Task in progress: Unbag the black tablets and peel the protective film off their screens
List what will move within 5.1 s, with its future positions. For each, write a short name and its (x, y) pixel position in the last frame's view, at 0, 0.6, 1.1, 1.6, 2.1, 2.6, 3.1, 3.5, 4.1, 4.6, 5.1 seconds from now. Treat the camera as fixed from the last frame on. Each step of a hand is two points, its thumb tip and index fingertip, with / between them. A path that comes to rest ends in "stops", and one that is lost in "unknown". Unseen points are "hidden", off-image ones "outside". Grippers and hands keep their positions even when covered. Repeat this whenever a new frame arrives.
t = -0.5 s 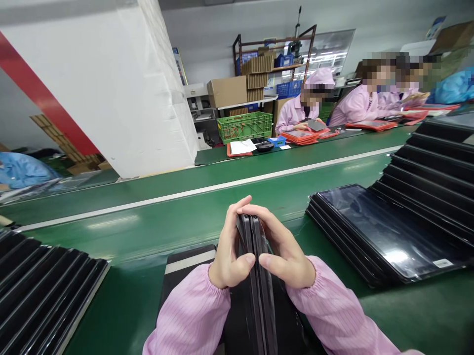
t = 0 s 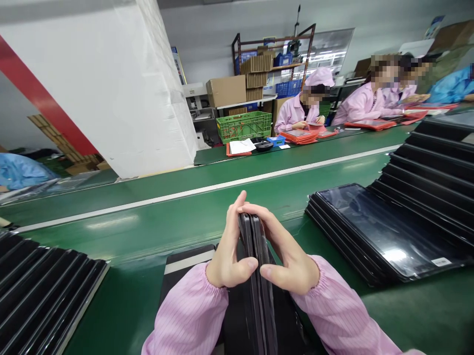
pair of bagged black tablets: (258, 286) (262, 287) (262, 289) (266, 293) (268, 297) (267, 304) (278, 268) (256, 247) (262, 240) stops
right hand: (256, 269)/(243, 209) (259, 267)/(245, 210) (259, 245)/(248, 215) (262, 249)/(252, 221) (262, 253)/(253, 228) (257, 272)/(258, 237) (280, 334)/(292, 258) (272, 324)/(264, 213) (284, 306)/(270, 203) (288, 314)/(273, 202) (288, 316)/(273, 203)

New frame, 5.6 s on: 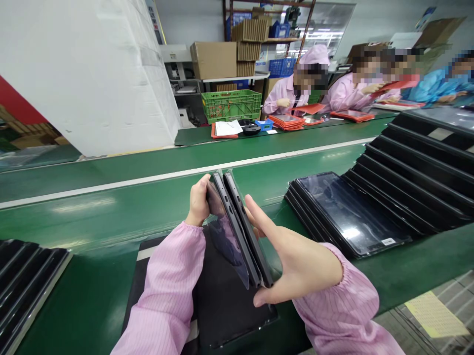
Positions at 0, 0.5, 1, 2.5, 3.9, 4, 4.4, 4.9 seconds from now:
pair of bagged black tablets: (238, 231) (237, 238) (237, 260) (238, 264) stops
left hand: (207, 177)/(213, 190) (205, 180)/(213, 194) (211, 184)/(216, 196) (209, 188)/(216, 198) stops
right hand: (253, 315)/(245, 194) (257, 327)/(247, 200) (266, 322)/(240, 221) (261, 241)/(247, 246) (254, 242)/(248, 234) (254, 242)/(248, 235) (258, 243)/(253, 235) (254, 239)/(273, 234)

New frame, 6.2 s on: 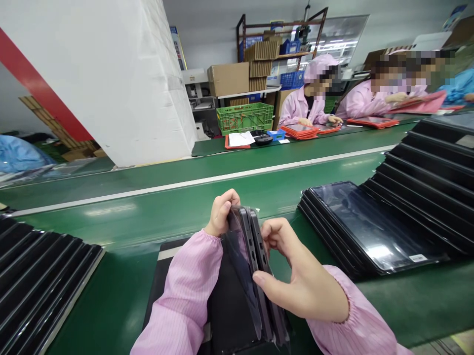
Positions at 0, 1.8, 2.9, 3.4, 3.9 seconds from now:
pair of bagged black tablets: (253, 274) (233, 253) (235, 241) (232, 247) (232, 253)
left hand: (229, 200)/(232, 209) (209, 177)/(215, 196) (213, 180)/(214, 197) (211, 179)/(213, 196) (215, 177)/(217, 195)
right hand: (257, 272)/(262, 247) (251, 310)/(245, 303) (253, 301)/(253, 282) (253, 342)/(256, 294) (251, 339)/(255, 299)

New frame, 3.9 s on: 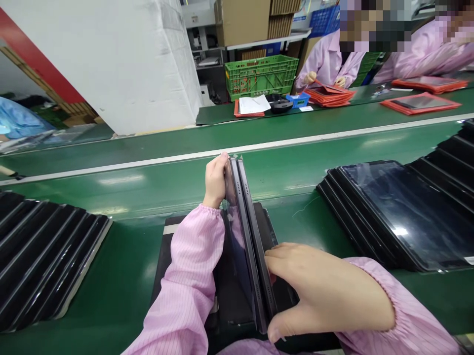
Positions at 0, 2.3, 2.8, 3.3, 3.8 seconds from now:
pair of bagged black tablets: (247, 242) (254, 231) (222, 247) (244, 242) (223, 233)
left hand: (226, 147)/(229, 171) (223, 154)/(227, 180) (165, 149)/(210, 180) unknown

